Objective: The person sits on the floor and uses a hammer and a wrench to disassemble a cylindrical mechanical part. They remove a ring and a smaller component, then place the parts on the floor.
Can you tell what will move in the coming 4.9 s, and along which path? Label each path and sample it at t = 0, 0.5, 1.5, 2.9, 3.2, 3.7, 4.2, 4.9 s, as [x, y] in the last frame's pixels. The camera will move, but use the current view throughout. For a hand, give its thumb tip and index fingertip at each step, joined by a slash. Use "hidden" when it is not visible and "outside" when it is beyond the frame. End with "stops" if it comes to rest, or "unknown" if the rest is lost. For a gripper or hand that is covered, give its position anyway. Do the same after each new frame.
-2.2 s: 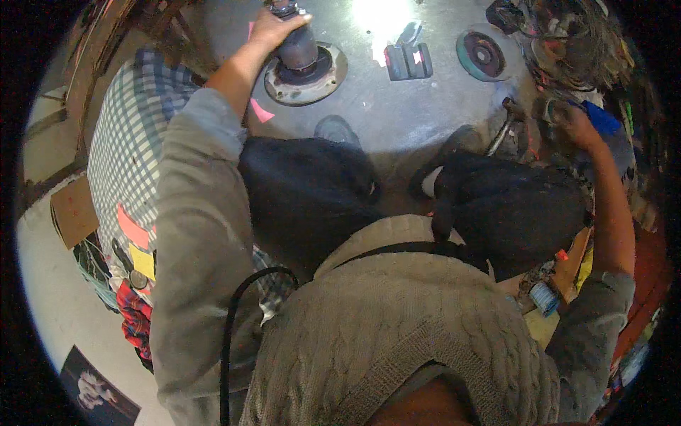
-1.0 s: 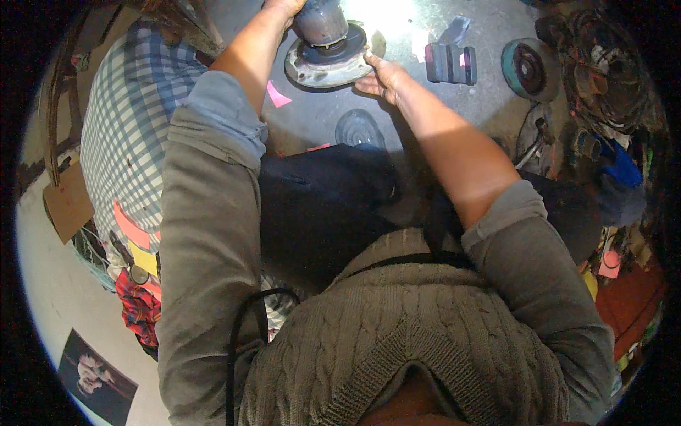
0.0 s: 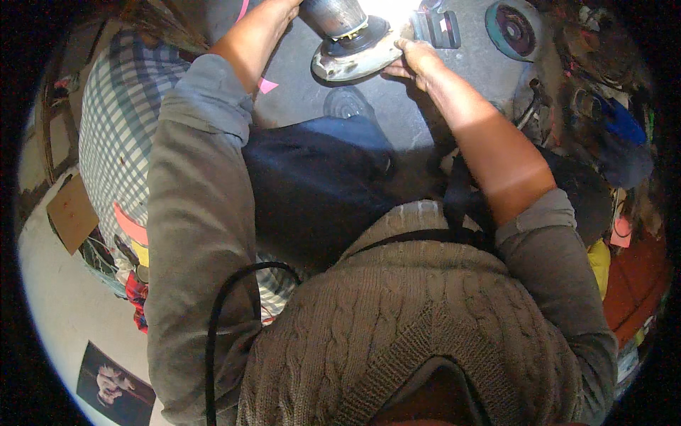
cylindrical motor rotor with end plate: [343, 26] [357, 34] [469, 47] [463, 50] [465, 45] [472, 44] stops
small flat grey-brown scrap: [405, 32] [415, 54] [520, 70] [527, 65] [549, 88] hidden hidden hidden
left hand: outside outside outside/[414, 22] [405, 7]/outside [397, 1]/outside outside outside outside
right hand: [394, 41]/[389, 47] [392, 70]/[390, 68] [511, 75]/[506, 84] [511, 74]/[521, 80] [560, 77]/[553, 73] [553, 157]/[552, 153] [499, 219]/[500, 223] [541, 177]/[540, 183]

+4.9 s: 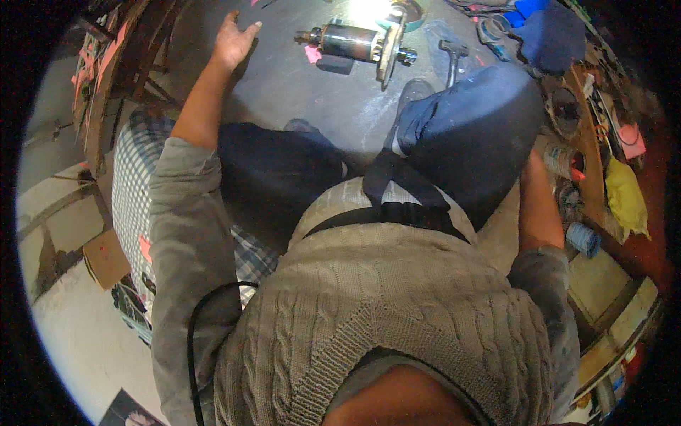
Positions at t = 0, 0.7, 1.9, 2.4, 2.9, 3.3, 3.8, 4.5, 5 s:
metal-handled hammer: [453, 61] [453, 61] [469, 67] [453, 35] [371, 27] [364, 21] outside [394, 43] [386, 60]
short steel pipe: hidden outside [300, 17] [311, 14] [323, 11] [332, 9] [332, 8] [299, 17] [275, 43]
left hand: [259, 24]/[233, 13] outside [300, 1]/outside [329, 10]/outside [338, 16]/outside [336, 20]/[347, 4] [331, 22]/[334, 3] [319, 5]/outside [300, 13]/[298, 6]
right hand: [496, 120]/[502, 128] outside [471, 86]/[478, 87] [445, 38]/[452, 49] [361, 33]/[371, 37] [356, 37]/[372, 40] outside [393, 55]/[399, 70] [391, 76]/[405, 85]

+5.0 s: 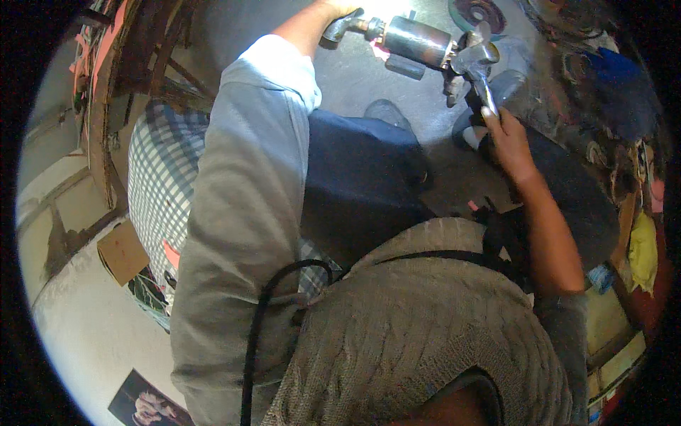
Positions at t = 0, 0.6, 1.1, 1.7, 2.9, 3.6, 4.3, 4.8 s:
metal-handled hammer: [482, 87] [478, 86] [570, 121] [549, 108] hidden [474, 28] hidden [436, 35]
short steel pipe: [337, 28] [334, 15] hidden hidden outside outside outside outside
left hand: outside outside outside outside [401, 12]/outside outside [395, 14]/outside outside
right hand: [486, 109]/[491, 116] [480, 110]/[487, 125] [562, 123]/[546, 135] [543, 126]/[526, 134] unknown

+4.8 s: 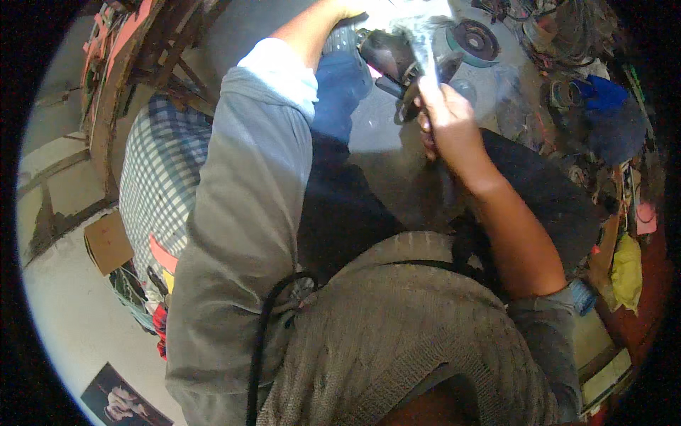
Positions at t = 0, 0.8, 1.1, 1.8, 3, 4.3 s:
cylindrical motor rotor with end plate: [389, 58] [389, 58] [389, 58] [389, 58] [389, 58] [404, 67]
metal-handled hammer: [427, 60] [500, 117] [503, 114] [506, 130] [527, 132] [510, 129]
short steel pipe: [379, 22] [337, 21] [340, 16] [337, 18] [294, 61] [319, 82]
left hand: [378, 18]/[383, 6] outside outside outside [315, 18]/outside [357, 20]/[360, 31]
right hand: [429, 86]/[427, 103] [501, 127]/[493, 145] [506, 116]/[494, 134] [505, 117]/[496, 129] [530, 119]/[526, 122] [530, 150]/[529, 137]

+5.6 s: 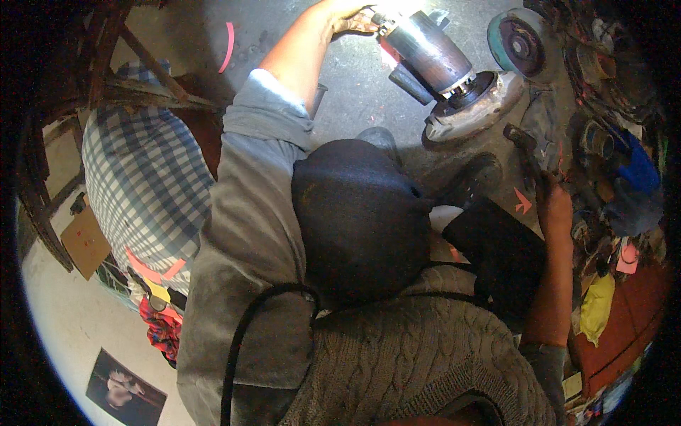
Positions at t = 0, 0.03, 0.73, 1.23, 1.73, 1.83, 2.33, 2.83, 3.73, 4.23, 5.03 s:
cylindrical motor rotor with end plate: [433, 59] [433, 59] [435, 59] [435, 58] [434, 59] [434, 58] [433, 57] [424, 52] [427, 52] [425, 48] [430, 55]
metal-handled hammer: [530, 158] [530, 158] [530, 158] [530, 158] [529, 158] [529, 158] [528, 159] [528, 160] [527, 159] [524, 162] [524, 199]
left hand: outside/[397, 2] outside/[398, 3] outside outside outside/[387, 7] outside/[384, 13] [385, 2]/[390, 11] outside [427, 15]/outside [398, 8]/outside outside
right hand: [544, 189]/[547, 174] [544, 191]/[547, 173] [543, 190]/[546, 177] [544, 191]/[546, 176] [540, 188]/[545, 176] [540, 188]/[545, 176] [537, 188]/[542, 174] [531, 183]/[537, 177] [527, 164]/[534, 160] [533, 185]/[535, 174] [454, 124]/[465, 104]

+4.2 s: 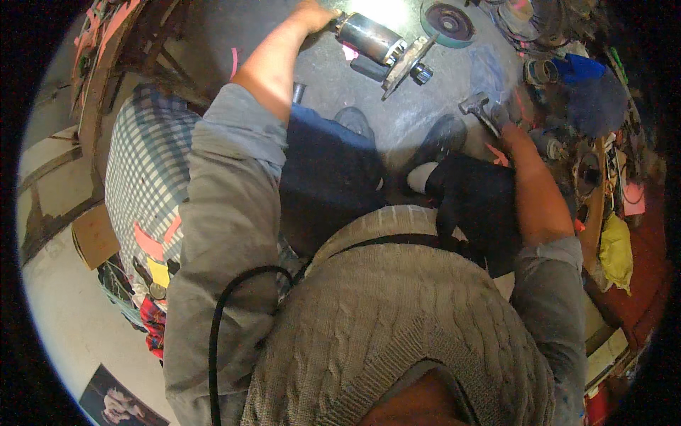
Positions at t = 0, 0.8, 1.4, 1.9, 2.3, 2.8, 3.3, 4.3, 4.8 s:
cylindrical motor rotor with end plate: [376, 44] [382, 49] [405, 66] [412, 63] [409, 59] stops
metal-handled hammer: [484, 115] [467, 108] [467, 108] [467, 108] [467, 108] [467, 108] [481, 115] [502, 107] [608, 260]
short steel pipe: [298, 93] [298, 93] [298, 93] [298, 93] [298, 93] [298, 93] [298, 93] [298, 93] [272, 30]
left hand: [344, 15]/[329, 13] [333, 15]/[325, 23] [351, 38]/[347, 50] [355, 33]/[361, 44] [356, 31]/[361, 44] [327, 27]/[324, 33] [336, 20]/[333, 13] [294, 115]/[281, 110] [277, 36]/[259, 28]
right hand: [501, 135]/[501, 127] [398, 78]/[403, 63] [434, 92]/[437, 82] [439, 84]/[442, 74] [435, 73]/[438, 59] [514, 84]/[518, 74] [490, 128]/[492, 126] [522, 127]/[528, 118] [581, 95]/[575, 96]

